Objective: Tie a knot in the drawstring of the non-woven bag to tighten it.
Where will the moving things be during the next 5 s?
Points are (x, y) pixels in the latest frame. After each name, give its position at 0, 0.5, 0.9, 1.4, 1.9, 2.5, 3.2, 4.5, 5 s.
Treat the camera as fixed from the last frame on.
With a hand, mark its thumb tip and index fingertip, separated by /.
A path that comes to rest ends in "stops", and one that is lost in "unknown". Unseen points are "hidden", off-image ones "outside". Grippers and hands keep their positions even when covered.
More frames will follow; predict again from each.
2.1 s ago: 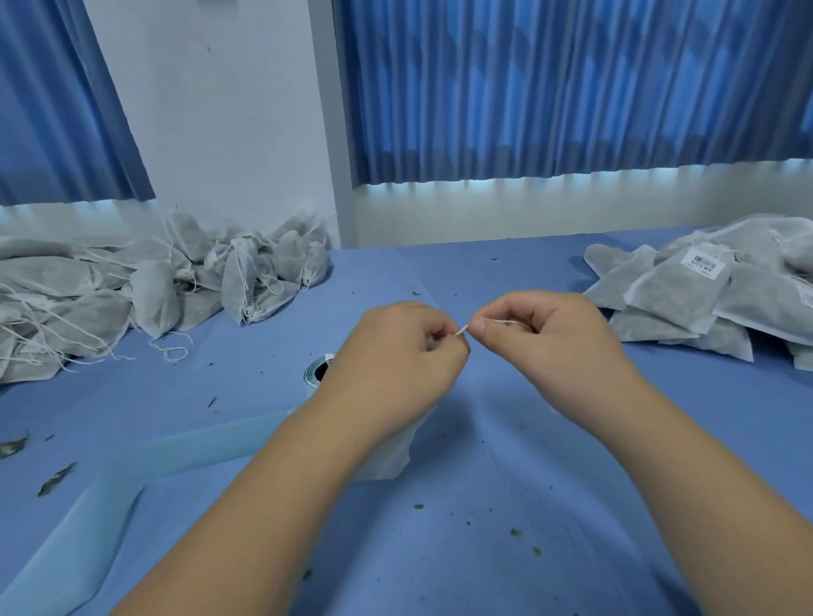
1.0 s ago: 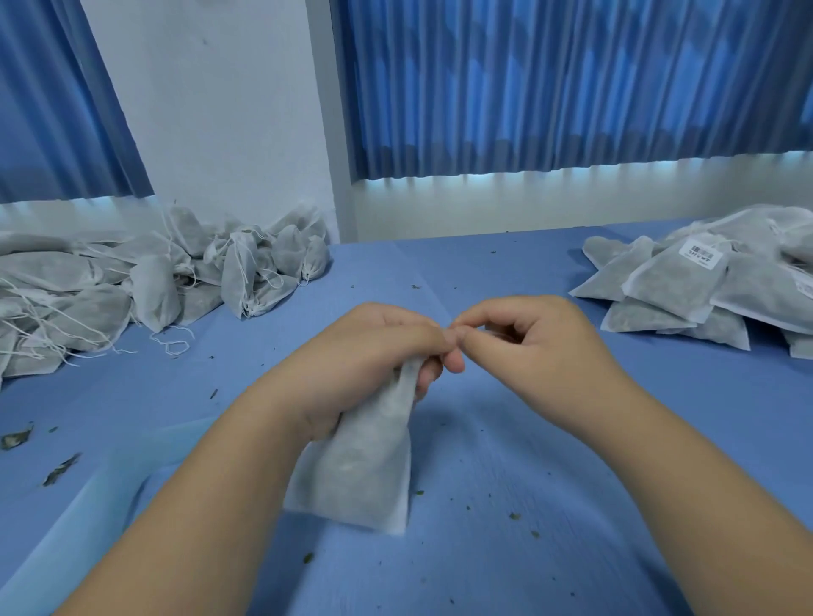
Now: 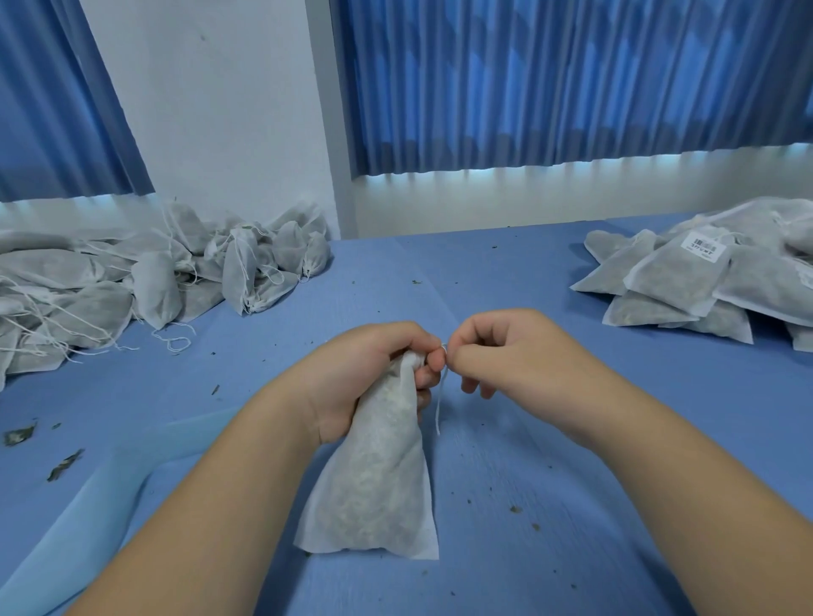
white filled non-woven drawstring bag: (375, 472) (379, 468) (382, 456) (387, 458) (392, 454) (391, 462) (402, 455) (386, 448) (388, 441)
left hand: (440, 352)/(429, 374) (449, 353)/(446, 367) (449, 334)/(438, 353) (447, 331)/(434, 354) (444, 323)/(441, 346) (445, 335)/(433, 368) (441, 321)/(442, 354) (435, 321)/(430, 349) (432, 316)/(427, 343)
right hand: (436, 357)/(443, 369) (450, 356)/(453, 371) (452, 345)/(459, 339) (453, 344)/(442, 346) (448, 346)/(446, 363) (444, 345)/(441, 353) (436, 339)/(443, 358) (478, 318)/(489, 326) (457, 310)/(483, 329)

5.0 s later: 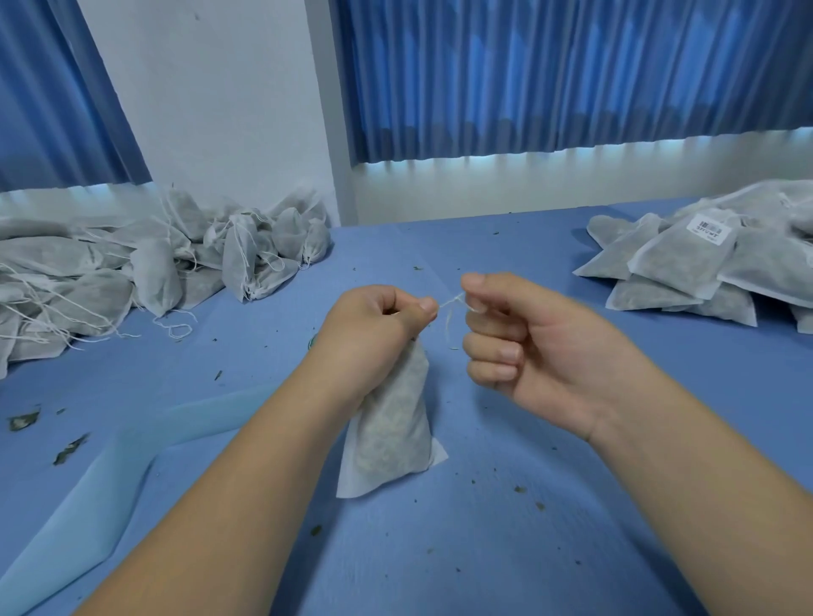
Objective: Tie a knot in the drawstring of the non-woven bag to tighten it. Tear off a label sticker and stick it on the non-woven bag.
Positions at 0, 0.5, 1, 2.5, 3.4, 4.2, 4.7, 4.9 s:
white filled non-woven drawstring bag: (393, 423) (392, 424) (389, 426) (413, 335) (279, 455) (270, 453) stops
roll of labels with blue backing strip: (317, 342) (317, 342) (317, 342) hidden (323, 355) (330, 360) (329, 362) (325, 365)
left hand: (435, 299)/(431, 326) (438, 305)/(435, 328) (454, 322)/(444, 334) (416, 306)/(418, 317) (274, 411)/(268, 431) (262, 413)/(282, 415) (260, 410)/(282, 411) (259, 408)/(278, 408)
right hand: (462, 290)/(488, 310) (486, 299)/(531, 303) (504, 287)/(542, 297) (462, 319)/(438, 313) (337, 390)/(311, 365) (327, 415)/(317, 408) (315, 413)/(307, 390) (335, 399)/(342, 382)

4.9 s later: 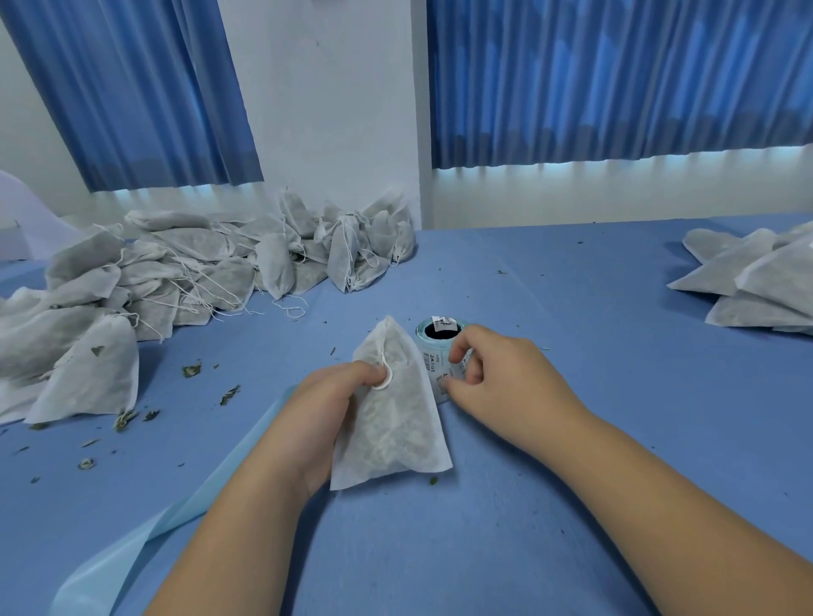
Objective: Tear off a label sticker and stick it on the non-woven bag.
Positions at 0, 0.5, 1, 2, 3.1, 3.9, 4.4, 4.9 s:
white filled non-woven drawstring bag: (393, 413) (394, 416) (397, 417) (399, 414) (391, 409) (449, 378) (471, 303) (583, 411)
white barcode label sticker: hidden hidden (437, 374) hidden (458, 395) (540, 332) (572, 278) (566, 279)
left hand: (387, 376)/(400, 379) (390, 378)/(403, 383) (393, 379)/(405, 383) (400, 380)/(403, 382) (384, 370)/(398, 376) (452, 359)/(461, 348) (458, 269)/(476, 268) (591, 359)/(575, 374)
right hand: (445, 378)/(454, 363) (423, 390)/(421, 375) (432, 390)/(438, 395) (421, 388)/(443, 405) (472, 397)/(463, 375) (554, 333)/(528, 320) (591, 288)/(565, 259) (582, 296)/(560, 270)

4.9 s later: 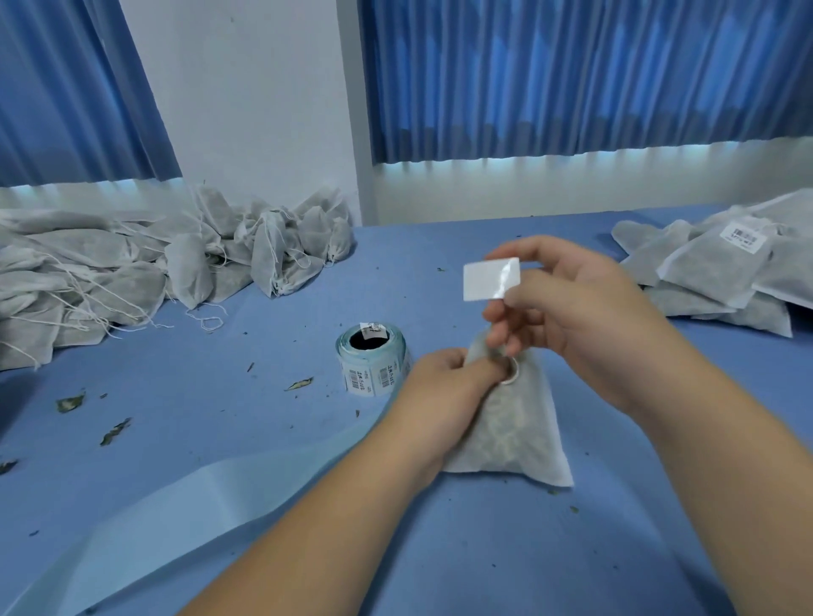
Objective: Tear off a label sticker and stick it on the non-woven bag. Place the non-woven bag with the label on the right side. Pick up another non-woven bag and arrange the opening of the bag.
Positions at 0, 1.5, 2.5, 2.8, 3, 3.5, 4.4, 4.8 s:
white filled non-woven drawstring bag: (514, 422) (496, 416) (520, 374) (549, 350) (582, 325) outside hidden hidden
white barcode label sticker: (490, 279) hidden (516, 340) (542, 314) (564, 296) outside hidden hidden
left hand: (521, 365)/(505, 382) (497, 357)/(514, 364) (541, 342)/(521, 330) (528, 280)/(541, 312) (540, 256)/(567, 285) (692, 228)/(728, 249) (287, 286)/(296, 292) (14, 400)/(6, 371)
right hand: (508, 298)/(483, 270) (527, 369)/(492, 377) (520, 310)/(537, 329) (537, 316)/(540, 306) (571, 321)/(558, 304) outside (317, 309)/(300, 314) (213, 384)/(222, 379)

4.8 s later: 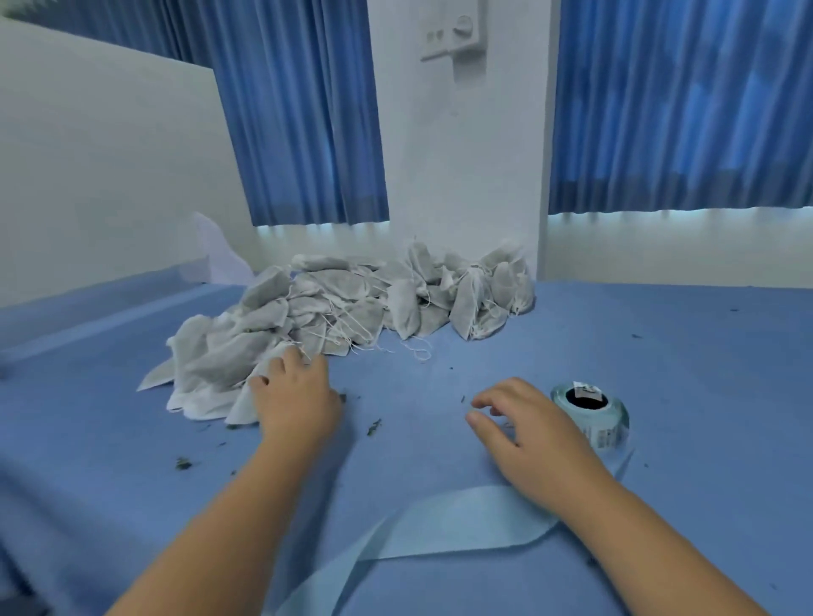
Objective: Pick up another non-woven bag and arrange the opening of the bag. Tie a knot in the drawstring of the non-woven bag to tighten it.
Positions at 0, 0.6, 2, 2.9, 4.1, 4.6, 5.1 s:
white filled non-woven drawstring bag: (254, 391) (348, 338) outside outside outside outside outside
left hand: (323, 389)/(318, 368) (347, 363)/(332, 331) (772, 412)/outside (782, 414)/(798, 396) (801, 414)/outside (792, 405)/outside (800, 408)/(806, 438)
right hand: (469, 411)/(467, 407) (482, 399)/(478, 402) outside outside outside outside outside

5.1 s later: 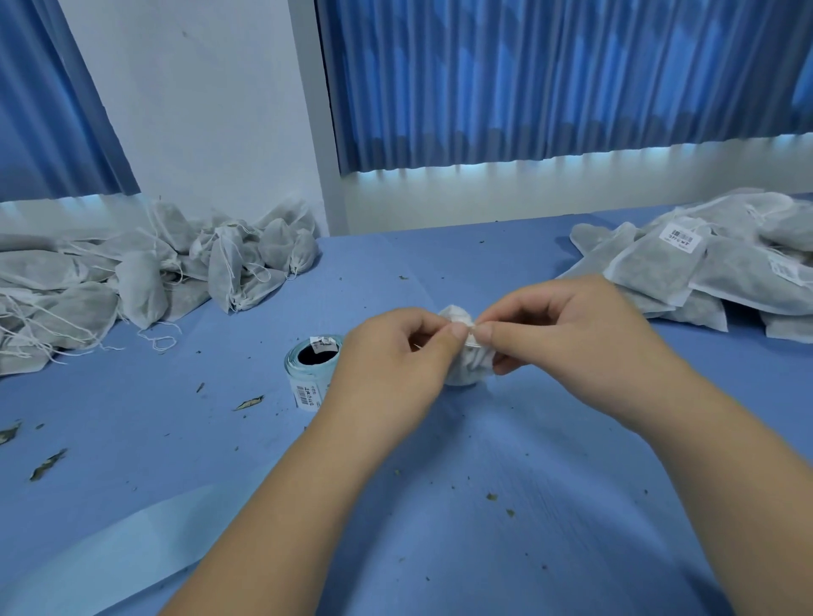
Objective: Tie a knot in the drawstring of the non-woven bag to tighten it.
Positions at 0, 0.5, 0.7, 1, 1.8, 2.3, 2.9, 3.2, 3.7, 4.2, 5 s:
white filled non-woven drawstring bag: (467, 354) (478, 362) (472, 361) (473, 360) (473, 356) (486, 359) (477, 364) (476, 360) (462, 341) (460, 350) (410, 413)
left hand: (459, 319)/(464, 345) (460, 350)/(465, 371) (460, 345)/(458, 376) (465, 343)/(465, 373) (474, 346)/(469, 365) (484, 360)/(478, 379) (464, 346)/(469, 363) (463, 346)/(467, 364) (454, 350)/(461, 303) (454, 345)/(479, 332) (493, 357)/(482, 324)
right hand: (475, 329)/(471, 339) (480, 330)/(476, 337) (472, 340)/(469, 344) (470, 336)/(456, 338) (485, 346)/(471, 337) (489, 363)/(497, 371) (489, 362)/(471, 372) (488, 361)/(465, 363) (482, 339)/(473, 339) (466, 338)/(453, 279) (555, 246)/(552, 265)

